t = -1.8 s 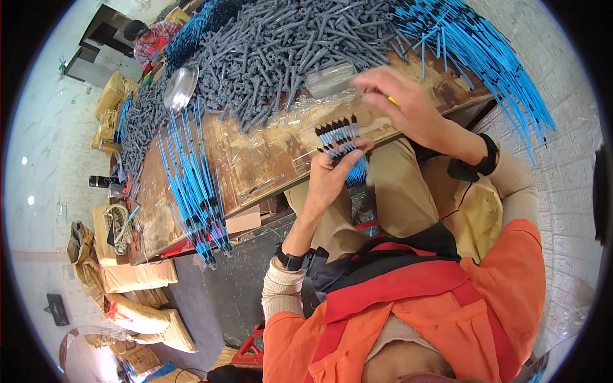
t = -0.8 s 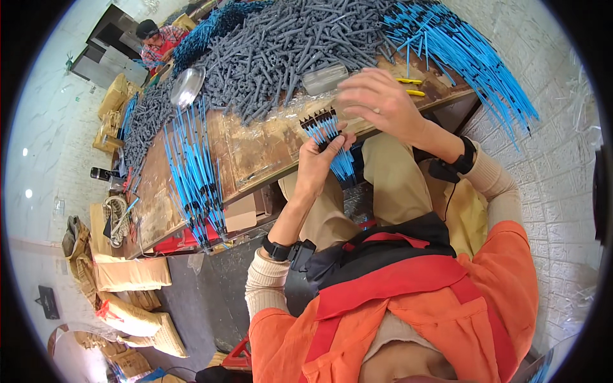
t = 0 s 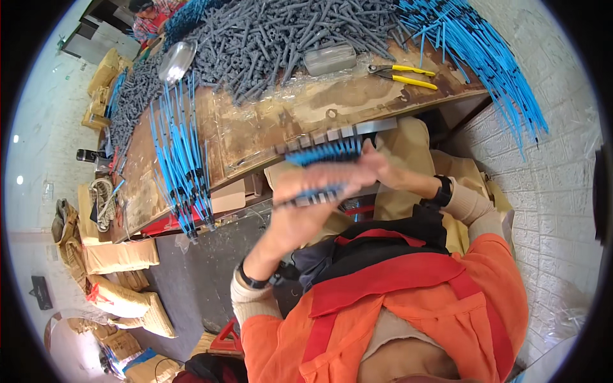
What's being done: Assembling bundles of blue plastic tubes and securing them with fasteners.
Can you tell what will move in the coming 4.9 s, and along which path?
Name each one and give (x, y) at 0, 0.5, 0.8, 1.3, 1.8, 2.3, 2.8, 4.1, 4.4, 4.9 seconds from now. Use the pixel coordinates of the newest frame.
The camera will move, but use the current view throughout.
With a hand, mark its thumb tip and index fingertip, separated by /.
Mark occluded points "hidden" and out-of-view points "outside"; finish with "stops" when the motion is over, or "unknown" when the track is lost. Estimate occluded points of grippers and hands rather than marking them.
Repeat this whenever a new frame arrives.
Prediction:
bundle of blue plastic ribs with black joints: (326, 168) (325, 145) (327, 130) (324, 133) (323, 138) stops
left hand: (349, 189)/(358, 172) (337, 149)/(343, 138) (338, 134)/(343, 126) (309, 145)/(289, 127) (339, 141)/(339, 119) (329, 155)/(334, 125) (332, 155)/(338, 121) (335, 147)/(336, 115) unknown
right hand: (361, 137)/(320, 153) (371, 130)/(353, 143) (337, 128)/(328, 111) (307, 123)/(312, 117) (328, 156)/(317, 151) (334, 140)/(322, 136) (331, 55)/(330, 52) (336, 96)/(323, 91) (334, 102)/(328, 96) (335, 102)/(326, 95)

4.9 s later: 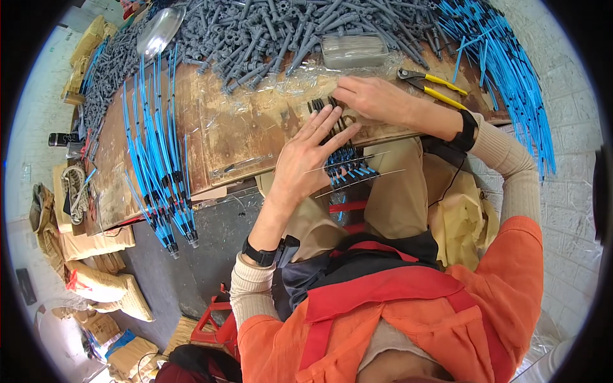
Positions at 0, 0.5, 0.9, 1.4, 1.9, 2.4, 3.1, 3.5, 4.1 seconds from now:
bundle of blue plastic ribs with black joints: (340, 153) (343, 155) (346, 152) (344, 155) (364, 174) (361, 189) (356, 181) (354, 166) (354, 172)
gray plastic notched hub: hidden hidden hidden hidden hidden hidden (254, 44) (296, 101) (309, 103)
left hand: (351, 163)/(358, 124) (348, 168)/(364, 128) (350, 169)/(366, 127) (343, 163)/(360, 131) (372, 176)/(368, 154) (311, 159)/(316, 148) (263, 45)/(255, 38) (297, 105)/(292, 84) (300, 107)/(301, 82)
right hand: (351, 105)/(343, 95) (343, 106)/(335, 95) (356, 98)/(344, 89) (336, 185)/(319, 149) (354, 174)/(344, 152) (348, 182)/(337, 168) (341, 174)/(331, 161) (339, 151)/(331, 140) (339, 159)/(326, 146)

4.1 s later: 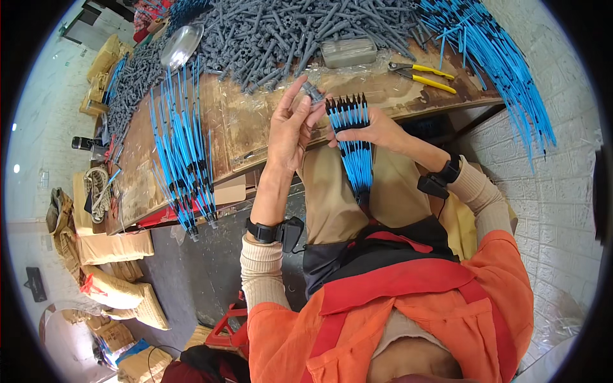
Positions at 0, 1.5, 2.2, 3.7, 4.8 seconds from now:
gray plastic notched hub: (312, 94) (317, 97) (317, 92) (322, 99) (317, 108)
left hand: (305, 96)/(305, 78) (323, 108)/(307, 91) (320, 103)/(309, 88) (315, 109)/(318, 95) (320, 114)/(315, 106)
right hand: (341, 138)/(330, 129) (337, 137)/(329, 130) (345, 127)/(342, 113) (349, 125)/(340, 127) (341, 138)/(341, 141)

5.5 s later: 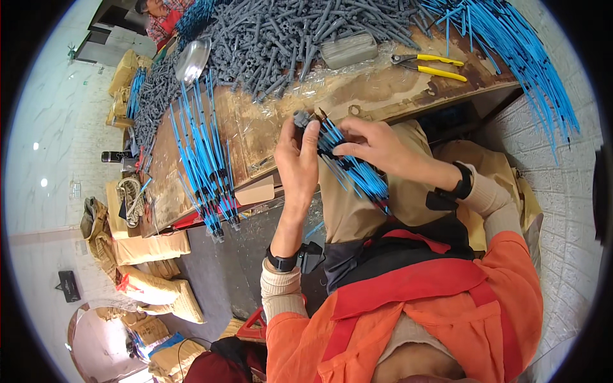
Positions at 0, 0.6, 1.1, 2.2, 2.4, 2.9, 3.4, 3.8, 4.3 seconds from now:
bundle of blue plastic ribs with black joints: (351, 165) (347, 168) (338, 182) (335, 168) (343, 165) (356, 176) (344, 182) (341, 187) (339, 174)
yellow-handled pliers: (424, 64) (424, 64) (424, 64) (424, 64) (420, 66) (399, 129) (361, 151) (358, 157) (356, 135)
gray plastic notched hub: (302, 121) (297, 131) (289, 159) (283, 158) (296, 154) (329, 149) (325, 158) (320, 164) (313, 150)
left hand: (319, 124)/(315, 114) (309, 135)/(308, 126) (313, 159)/(303, 150) (316, 145)/(312, 142) (326, 150)/(323, 147) (351, 152)/(346, 149) (343, 163)/(332, 155) (341, 169)/(332, 159) (334, 157)/(326, 148)
right hand: (337, 145)/(344, 145) (335, 151)/(334, 150) (328, 167)/(325, 165) (404, 103)/(406, 92) (429, 75)/(431, 59) (401, 136)/(383, 122) (383, 157)/(359, 141) (379, 167)/(363, 149) (373, 154)/(360, 122)

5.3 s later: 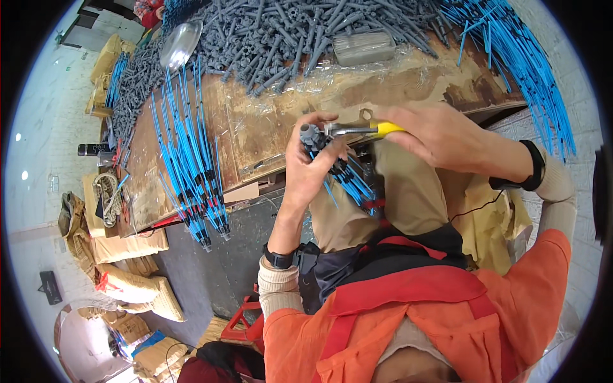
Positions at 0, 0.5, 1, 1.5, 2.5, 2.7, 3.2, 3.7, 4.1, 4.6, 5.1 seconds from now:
bundle of blue plastic ribs with black joints: (344, 174) (347, 183) (351, 184) (350, 188) (349, 185) (349, 185) (351, 183) (350, 183) (352, 194) (351, 186) (353, 180)
yellow-handled pliers: (372, 129) (376, 151) (383, 145) (387, 158) (384, 156) (383, 156) (387, 154) (378, 150) (391, 165) (392, 157) (392, 164)
gray plastic notched hub: (310, 136) (316, 145) (324, 146) (326, 152) (311, 152) (311, 150) (318, 146) (317, 145) (326, 156) (325, 143) (329, 141)
left hand: (339, 144)/(335, 117) (343, 153)/(333, 124) (349, 155)/(343, 142) (351, 163)/(346, 148) (351, 164)/(341, 143) (352, 164)/(342, 143) (356, 157)/(346, 138) (357, 160)/(345, 138) (363, 176)/(353, 144) (362, 171)/(352, 128) (363, 166)/(347, 124)
right hand: (391, 148)/(392, 122) (389, 171)/(385, 153) (402, 156)/(392, 134) (394, 171)/(393, 153) (389, 170)/(377, 151) (388, 173)/(378, 156) (401, 162)/(380, 137) (398, 159)/(370, 134) (408, 186)/(382, 148) (408, 182)/(394, 147) (403, 187)/(393, 172)

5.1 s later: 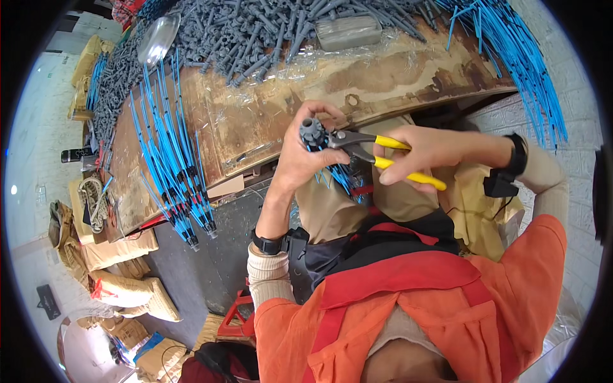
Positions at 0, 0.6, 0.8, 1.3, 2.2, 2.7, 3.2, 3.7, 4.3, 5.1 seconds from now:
bundle of blue plastic ribs with black joints: (339, 170) (337, 172) (337, 179) (341, 185) (249, 201) (455, 150) (330, 185) (319, 216) (344, 202) (355, 158)
yellow-handled pliers: (379, 152) (370, 122) (369, 150) (379, 161) (423, 72) stops
gray plastic notched hub: (311, 131) (306, 127) (303, 143) (302, 155) (110, 241) (280, 159) hidden hidden hidden hidden
left hand: (349, 155)/(330, 112) (352, 157)/(335, 118) (348, 159)/(329, 128) (348, 170)/(328, 155) (117, 212)/(135, 213) (250, 148)/(273, 141) (329, 213)/(331, 195) (327, 227)/(321, 214) (330, 209)/(335, 198) (363, 209)/(361, 196)
right hand: (392, 176)/(381, 161) (389, 144)/(390, 116) (375, 164)/(382, 150) (379, 170)/(392, 174) (401, 165)/(401, 143) (424, 160)/(417, 124) (359, 218)/(347, 202) (351, 236)/(347, 208) (369, 211)/(357, 202) (378, 199)/(369, 189)

